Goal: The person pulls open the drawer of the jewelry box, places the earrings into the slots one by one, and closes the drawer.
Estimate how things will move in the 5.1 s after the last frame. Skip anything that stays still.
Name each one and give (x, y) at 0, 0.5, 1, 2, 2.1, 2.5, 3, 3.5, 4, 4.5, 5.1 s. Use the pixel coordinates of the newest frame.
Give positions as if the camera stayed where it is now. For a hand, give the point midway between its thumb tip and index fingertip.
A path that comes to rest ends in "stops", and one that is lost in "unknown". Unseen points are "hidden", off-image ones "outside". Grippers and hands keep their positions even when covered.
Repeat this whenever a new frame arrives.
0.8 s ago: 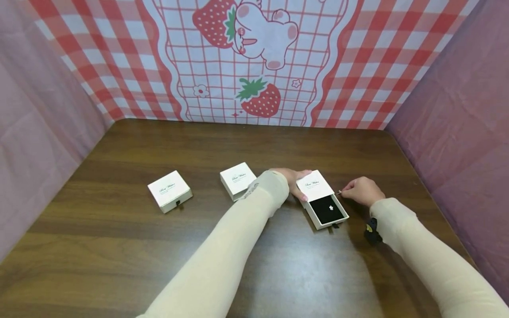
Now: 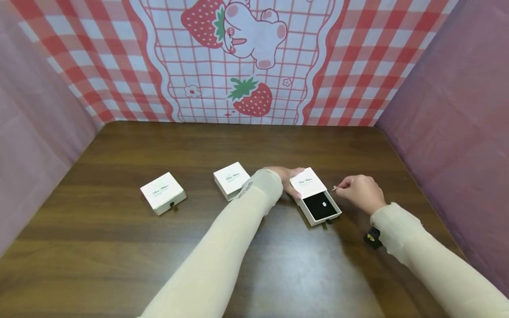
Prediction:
small silver earring: (334, 188) (331, 193) (319, 204) (318, 206) (318, 206) (319, 207) (318, 208) (315, 208) stops
right hand: (342, 192) (337, 198) (327, 208) (327, 210) (327, 208) (323, 207) (322, 210) (319, 210) (322, 204) (336, 222) (335, 227)

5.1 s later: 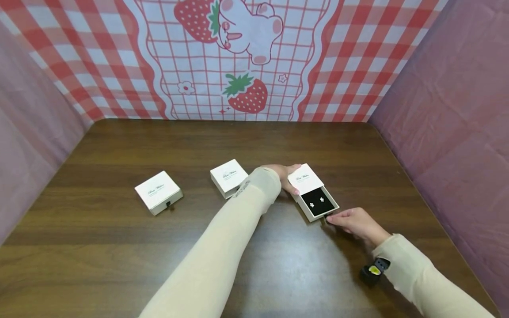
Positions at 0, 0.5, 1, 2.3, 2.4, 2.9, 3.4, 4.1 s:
white jewelry box drawer with black lining: (318, 203) (318, 203) (318, 203) (316, 202) (316, 202) (314, 200) (311, 197) (309, 194)
right hand: (332, 223) (328, 218) (329, 220) (327, 218) (327, 218) (324, 212) (321, 207) (316, 201)

